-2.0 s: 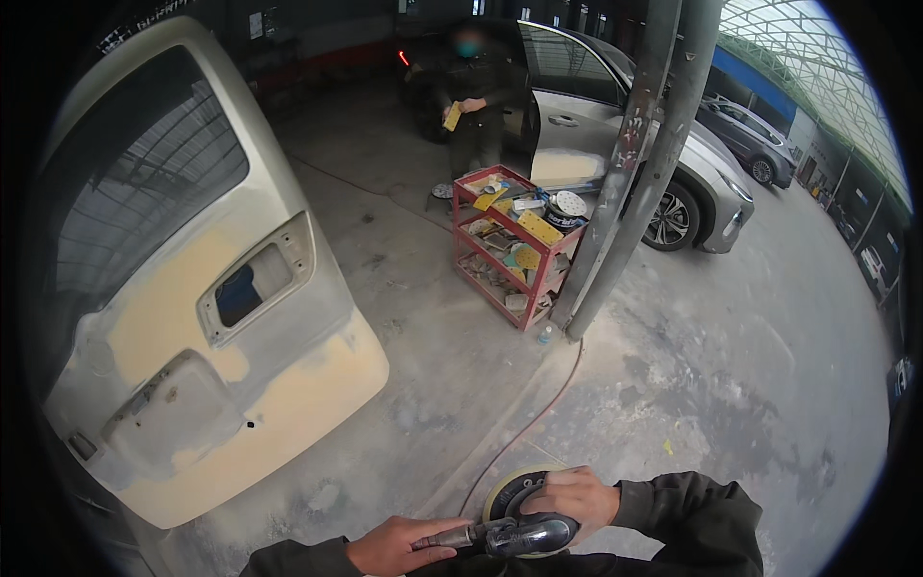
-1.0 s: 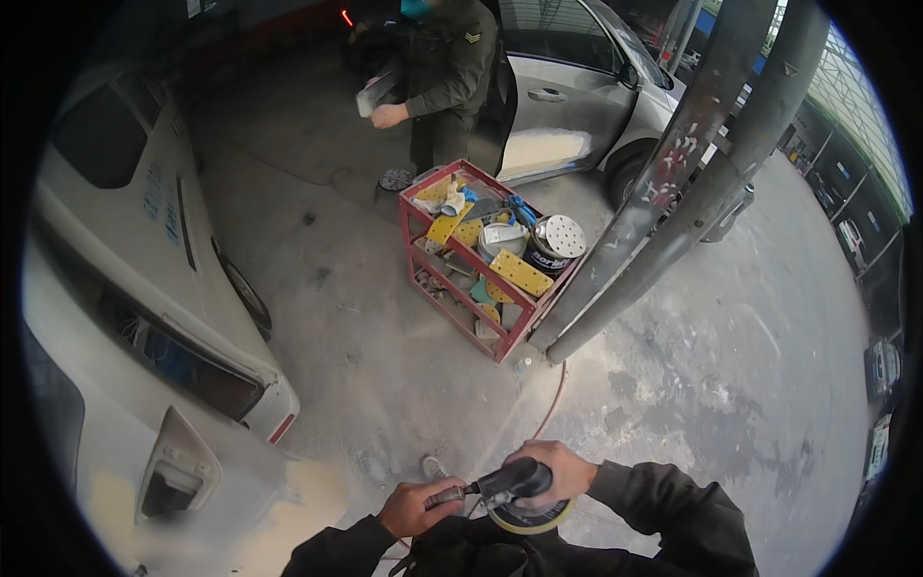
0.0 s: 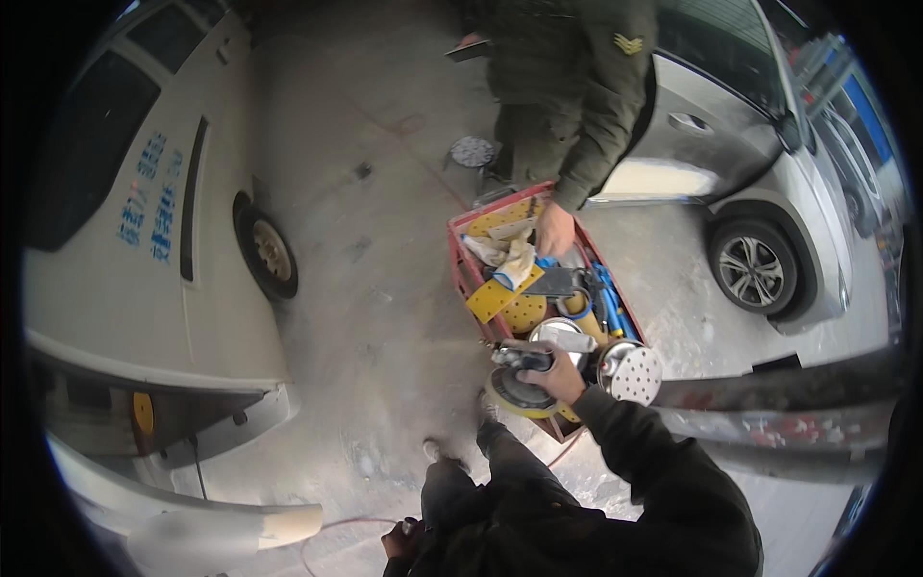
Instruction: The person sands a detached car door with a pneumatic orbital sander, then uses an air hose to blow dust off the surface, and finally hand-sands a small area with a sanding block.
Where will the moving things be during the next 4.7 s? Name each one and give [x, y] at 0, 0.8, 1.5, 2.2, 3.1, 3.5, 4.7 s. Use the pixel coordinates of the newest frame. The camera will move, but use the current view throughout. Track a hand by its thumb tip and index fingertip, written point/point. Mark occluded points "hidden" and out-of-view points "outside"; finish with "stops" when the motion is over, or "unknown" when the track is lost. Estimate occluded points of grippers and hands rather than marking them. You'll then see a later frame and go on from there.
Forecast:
pneumatic orbital sander: [522, 378] [514, 313] [488, 286] hidden hidden hidden hidden
red air hose: [339, 524] [364, 477] [365, 474] [380, 482] [348, 520] outside outside
black air blow gun with red nozzle: hidden hidden hidden hidden hidden [505, 356] outside
left hand: [422, 521]/[412, 527] [450, 551]/[445, 557] [429, 536]/[426, 545] [400, 492]/[393, 498] [444, 502]/[431, 493] [435, 545]/[426, 533] outside
right hand: [519, 377]/[525, 351] [515, 315]/[536, 303] [479, 321]/[499, 307] [621, 300]/[627, 299] [668, 256]/[674, 271] [497, 364]/[493, 364] outside

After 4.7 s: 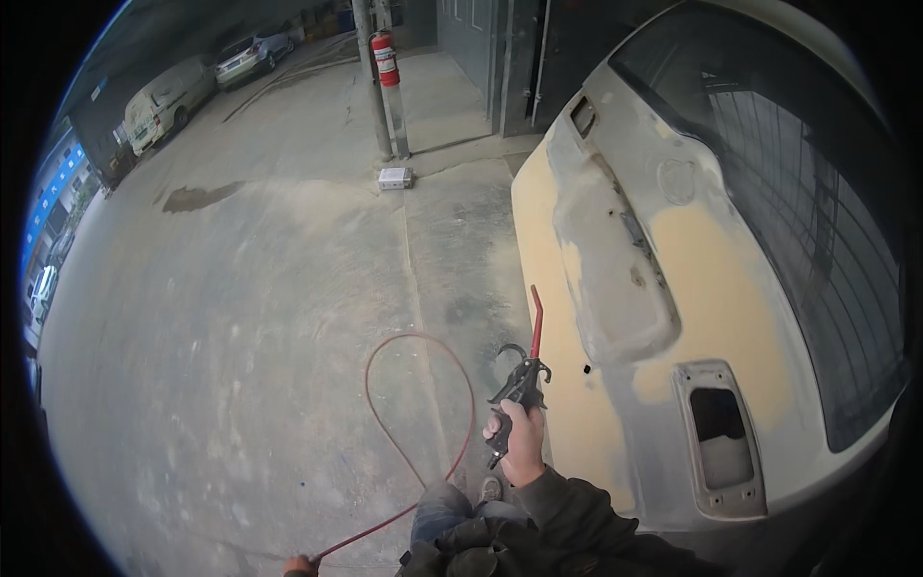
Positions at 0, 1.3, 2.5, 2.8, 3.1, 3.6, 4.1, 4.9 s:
red air hose: [411, 335] [439, 128] [526, 91] [532, 86] [524, 84] [521, 69] [494, 68] [395, 131]
black air blow gun with red nozzle: [521, 387] [497, 102] [600, 86] [605, 83] [592, 72] [555, 52] [495, 45] [420, 115]
left hand: [329, 558]/[318, 562] [449, 127]/[445, 130] [533, 91]/[527, 93] [537, 86]/[533, 87] [527, 84]/[526, 85] [534, 70]/[531, 71] [511, 61]/[504, 63] [456, 107]/[457, 110]
right hand: [506, 401]/[507, 399] [494, 103]/[490, 105] [597, 86]/[596, 88] [602, 83]/[601, 85] [590, 72]/[589, 74] [553, 53]/[551, 54] [496, 47]/[494, 49] [427, 80]/[422, 88]

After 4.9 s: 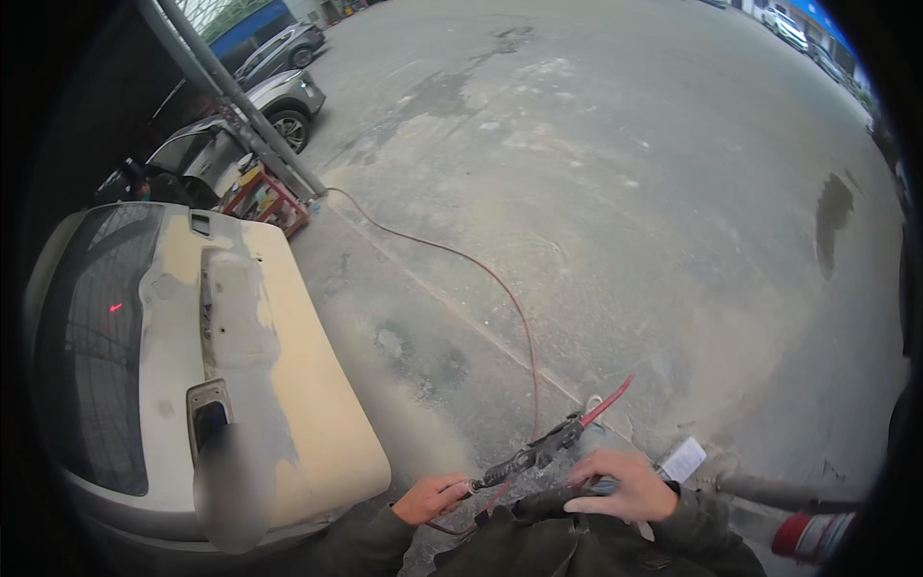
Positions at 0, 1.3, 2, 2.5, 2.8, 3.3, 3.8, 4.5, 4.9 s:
red air hose: [528, 339] [349, 107] [317, 183] [292, 145] [270, 134] [299, 135] [278, 133] [296, 151] [308, 148]
black air blow gun with red nozzle: [555, 440] [397, 94] [306, 168] [203, 186] [192, 192] [241, 213] [197, 214] [221, 238] [223, 240]
left hand: [464, 486]/[474, 493] [372, 103]/[373, 110] [320, 153]/[314, 162] [334, 166]/[341, 164] [287, 148]/[295, 144] [308, 137]/[314, 132] [310, 136]/[312, 130] [330, 142]/[331, 137] [351, 137]/[353, 132]
right hand: [571, 509]/[572, 481] [410, 88]/[415, 95] [305, 171]/[302, 174] [209, 184]/[198, 190] [196, 189]/[188, 196] [244, 207]/[243, 216] [204, 209]/[204, 217] [227, 231]/[225, 240] [229, 237]/[230, 237]

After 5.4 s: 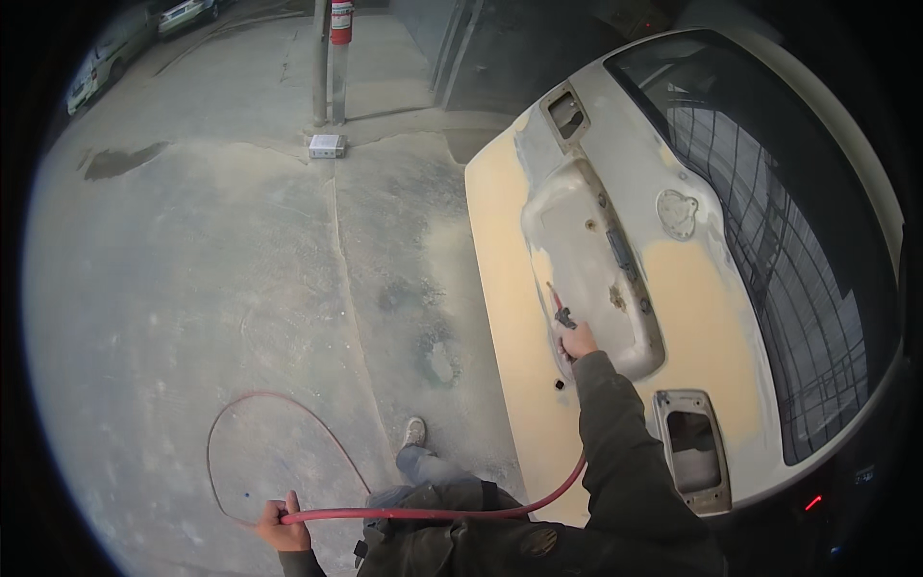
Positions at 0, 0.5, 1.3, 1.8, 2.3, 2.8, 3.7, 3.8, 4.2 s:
red air hose: [397, 514] [402, 413] [374, 258] [395, 219] [356, 245] [283, 319] outside outside [407, 539]
black air blow gun with red nozzle: [564, 316] [572, 221] [597, 116] [542, 115] [497, 180] [530, 363] [526, 497] [536, 517] [535, 560]
left hand: [286, 494]/[287, 516] [294, 416]/[295, 443] [306, 274]/[293, 284] [339, 224]/[327, 232] [318, 214]/[301, 226] [283, 247]/[273, 248] [377, 443]/[362, 436] [374, 453]/[359, 445] [342, 524]/[330, 517]
right hand: [553, 323]/[556, 337] [562, 225]/[572, 232] [585, 117]/[604, 127] [543, 120]/[550, 124] [497, 183]/[506, 186] [514, 354]/[518, 374] [515, 495]/[508, 496] [526, 515]/[521, 515] [524, 561]/[525, 558]

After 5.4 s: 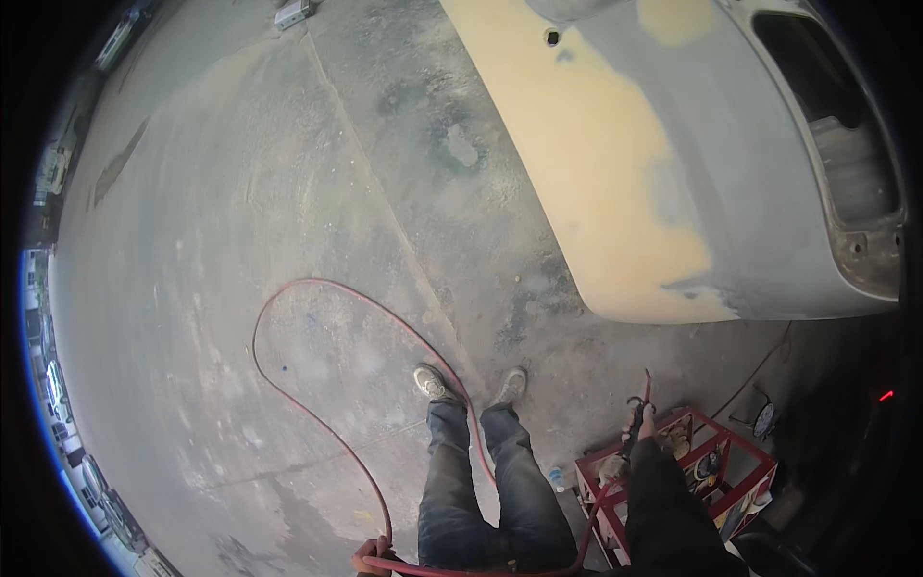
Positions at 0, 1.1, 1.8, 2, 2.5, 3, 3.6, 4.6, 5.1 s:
red air hose: [346, 447] [483, 362] [415, 131] [410, 100] [437, 70] [318, 292] [313, 365] [200, 324] [266, 433]
black air blow gun with red nozzle: [637, 414] [499, 183] [451, 30] [430, 15] [378, 24] [412, 198] [269, 182] [240, 221] [311, 175]
left hand: [378, 536]/[386, 548] [318, 475]/[337, 481] [316, 382]/[322, 387] [309, 359]/[317, 363] [301, 338]/[319, 351] [255, 342]/[271, 353] [275, 501]/[280, 500] [323, 492]/[337, 487] [218, 449]/[241, 454]
right hand: [651, 402]/[632, 411] [499, 160]/[494, 180] [448, 18]/[445, 31] [424, 4]/[425, 17] [369, 20]/[372, 33] [401, 194]/[411, 209] [256, 174]/[267, 186] [229, 209]/[238, 225] [300, 160]/[310, 177]

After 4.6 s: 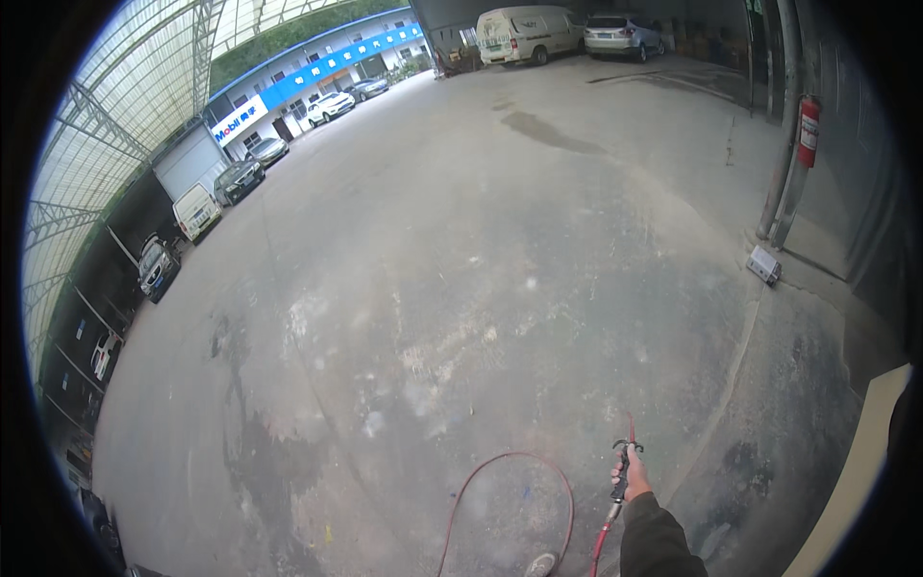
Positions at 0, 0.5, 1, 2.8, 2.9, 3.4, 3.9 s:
red air hose: [512, 454] outside outside hidden hidden outside outside
black air blow gun with red nozzle: [625, 459] [683, 529] hidden hidden hidden hidden hidden
left hand: outside [422, 576]/outside [537, 576]/outside outside outside outside [704, 447]/[675, 460]
right hand: [633, 442]/[619, 454] [694, 512]/[680, 527] unknown

